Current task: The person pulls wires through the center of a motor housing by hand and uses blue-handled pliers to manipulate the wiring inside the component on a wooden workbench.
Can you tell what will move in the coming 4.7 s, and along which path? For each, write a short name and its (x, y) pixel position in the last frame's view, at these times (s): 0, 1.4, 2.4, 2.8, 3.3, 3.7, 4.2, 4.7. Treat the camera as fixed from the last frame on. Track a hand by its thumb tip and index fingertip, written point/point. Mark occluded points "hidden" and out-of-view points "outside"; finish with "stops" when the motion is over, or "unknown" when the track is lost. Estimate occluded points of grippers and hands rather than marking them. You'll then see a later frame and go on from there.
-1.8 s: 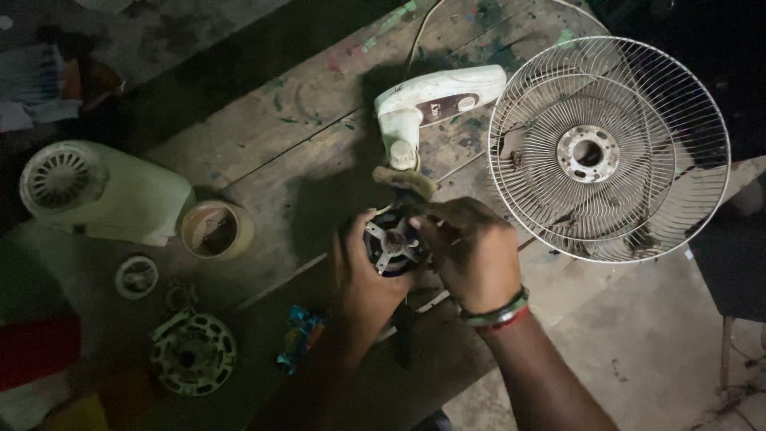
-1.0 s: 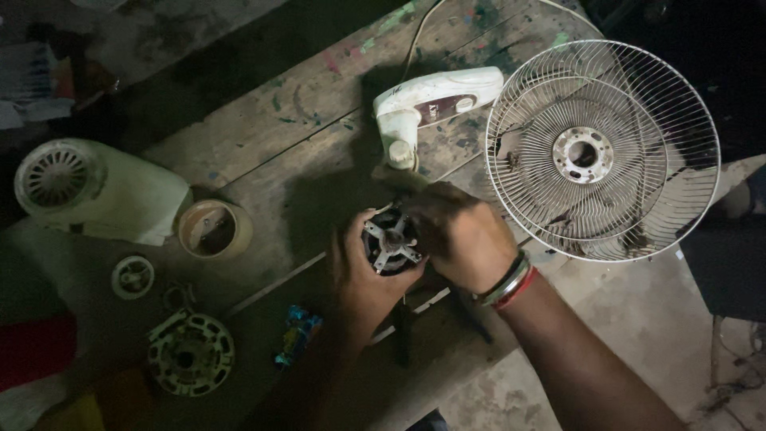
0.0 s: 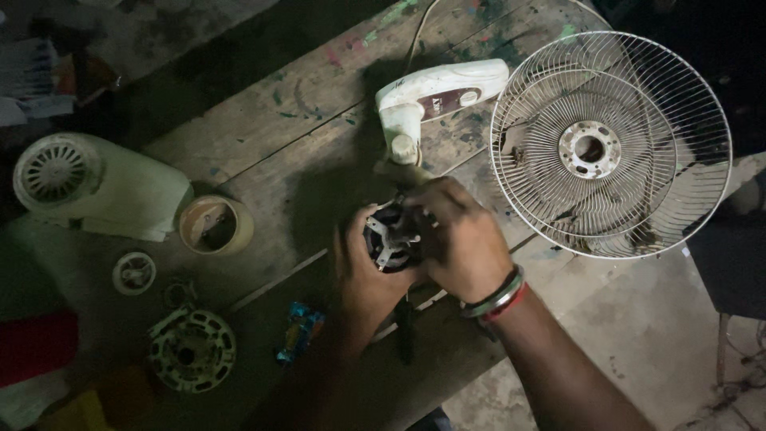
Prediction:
round metal fan motor: (394, 238) (392, 243) (391, 241) (389, 240) (393, 240) (394, 236) (358, 238) (358, 238)
left hand: (430, 260)/(370, 204) (425, 262)/(369, 207) (417, 263)/(368, 207) (412, 265)/(368, 205) (420, 270)/(368, 208) (390, 259)/(389, 223) (248, 254)/(236, 233) (199, 231)/(179, 214)
right hand: (429, 246)/(411, 201) (411, 218)/(422, 205) (407, 216)/(424, 204) (409, 222)/(422, 198) (437, 207)/(433, 198) (419, 245)/(411, 242) (279, 273)/(277, 251) (252, 291)/(257, 280)

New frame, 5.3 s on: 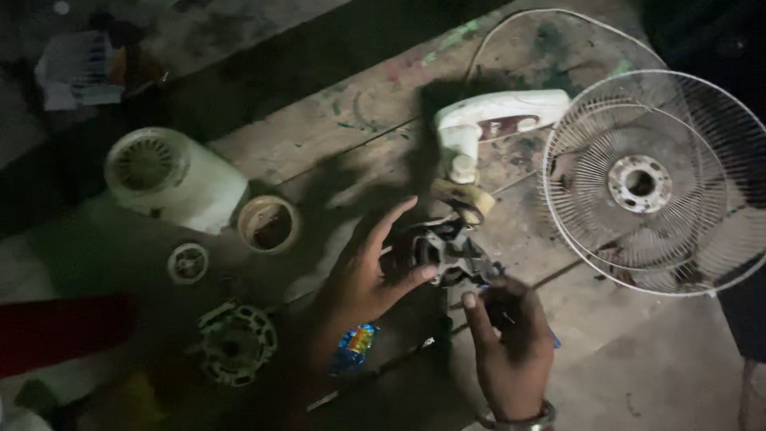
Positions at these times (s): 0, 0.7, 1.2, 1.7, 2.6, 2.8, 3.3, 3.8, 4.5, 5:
round metal fan motor: (443, 253) (464, 225) (495, 197) (507, 201) (523, 202) (516, 204) (512, 206) (517, 207) stops
white fan base with cord: (497, 120) (396, 96) (365, 123) (381, 116) (380, 141) (386, 145) stops
blue-handled pliers: (505, 290) (505, 290) (505, 290) (511, 296) (527, 304) (524, 325) (475, 300) (469, 296) stops
left hand: (429, 272)/(407, 203) (497, 258)/(438, 211) (524, 222)/(468, 193) (473, 254)/(471, 161) (510, 241)/(506, 158) (499, 248)/(493, 169) (471, 237)/(485, 178) (473, 228)/(488, 184) (470, 217)/(492, 180) (474, 215)/(491, 179)
right hand: (471, 301)/(490, 286) (481, 271)/(493, 216) (526, 224)/(508, 188) (508, 300)/(525, 258) (549, 327)/(526, 318) (528, 362)/(534, 333) (508, 345)/(496, 309) (495, 344)/(489, 308) (491, 332)/(482, 294) (482, 326)/(468, 294)

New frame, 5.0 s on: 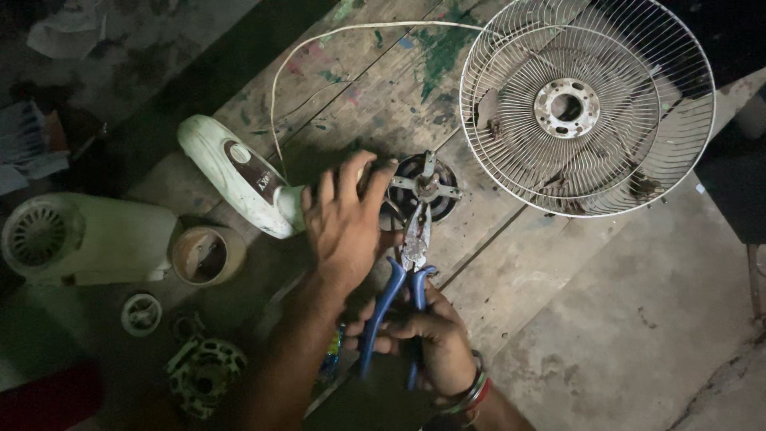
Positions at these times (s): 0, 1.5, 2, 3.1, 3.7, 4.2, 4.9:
round metal fan motor: (423, 189) (416, 197) (415, 191) (412, 191) stops
blue-handled pliers: (408, 283) (421, 283) (440, 276) (383, 286) (381, 283) (372, 285) (378, 282)
left hand: (383, 207)/(387, 166) (388, 221)/(389, 168) (385, 237)/(388, 162) (357, 187)/(380, 161) (368, 198)/(378, 162) (396, 234)/(378, 159) (395, 210)/(378, 159)
right hand: (399, 326)/(385, 293) (408, 300)/(413, 319) (448, 275)/(442, 309) (393, 282)/(359, 302) (387, 277)/(371, 312) (382, 271)/(324, 264) (383, 275)/(343, 290)

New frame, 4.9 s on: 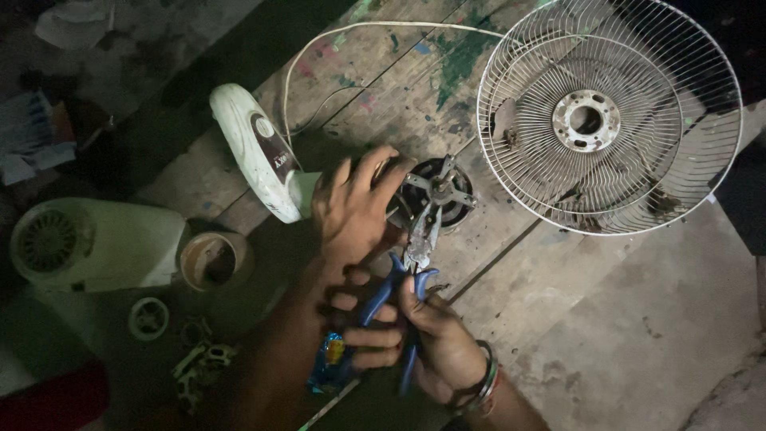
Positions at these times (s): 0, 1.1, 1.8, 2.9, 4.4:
blue-handled pliers: (409, 283) (432, 288) (451, 299) (398, 321) (405, 299)
left hand: (423, 210)/(407, 157) (395, 208)/(408, 166) (405, 249)/(415, 176) (405, 241)/(414, 172) (397, 227)/(412, 173)
right hand: (413, 276)/(369, 290) (433, 284)/(413, 328) (453, 292)/(454, 335) (396, 320)/(385, 336) (406, 290)/(377, 303)

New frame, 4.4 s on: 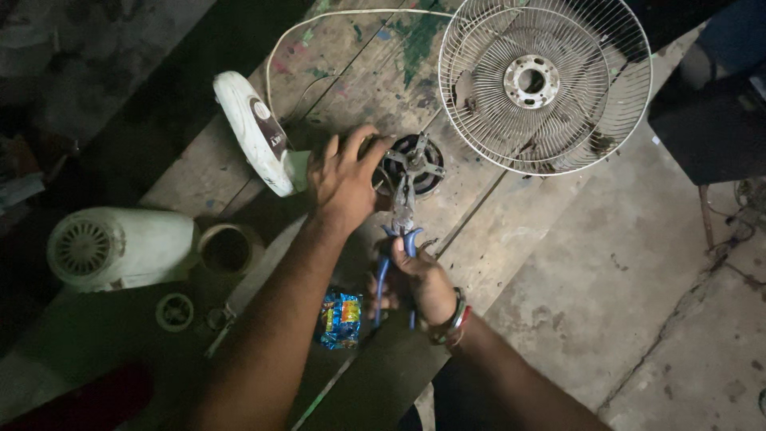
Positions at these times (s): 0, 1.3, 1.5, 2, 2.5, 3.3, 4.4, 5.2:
blue-handled pliers: (401, 244) (459, 238) (459, 235) (455, 259) (450, 284) (460, 227) (474, 279) (432, 265)
left hand: (383, 193)/(390, 141) (408, 208)/(390, 137) (406, 206)/(387, 137) (374, 191)/(383, 138) (368, 184)/(383, 139) (402, 208)/(385, 139) stops
right hand: (400, 240)/(376, 258) (456, 248)/(463, 253) (458, 240)/(466, 234) (399, 192)/(399, 179) (416, 201)/(405, 169) (445, 245)/(478, 235) (440, 292)/(462, 299) (427, 307)/(430, 286)

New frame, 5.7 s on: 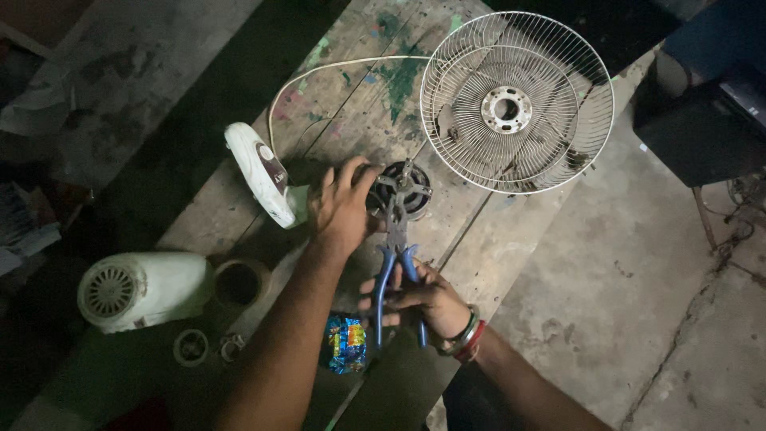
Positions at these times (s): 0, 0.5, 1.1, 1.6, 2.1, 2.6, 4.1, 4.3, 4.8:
blue-handled pliers: (397, 261) (393, 257) (393, 258) (406, 259) (425, 253) (431, 258) (388, 267) stops
left hand: (377, 223)/(376, 171) (369, 212)/(378, 169) (363, 208)/(377, 172) (367, 214)/(379, 169) (376, 233)/(379, 174) (381, 231)/(376, 171) (357, 207)/(375, 173) stops
right hand: (393, 299)/(394, 276) (386, 293)/(379, 260) (388, 259)/(373, 283) (400, 263)/(399, 290) (427, 265)/(442, 289) (425, 253)/(446, 292) (386, 267)/(363, 268) (393, 262)/(357, 266) (379, 265)/(350, 263)

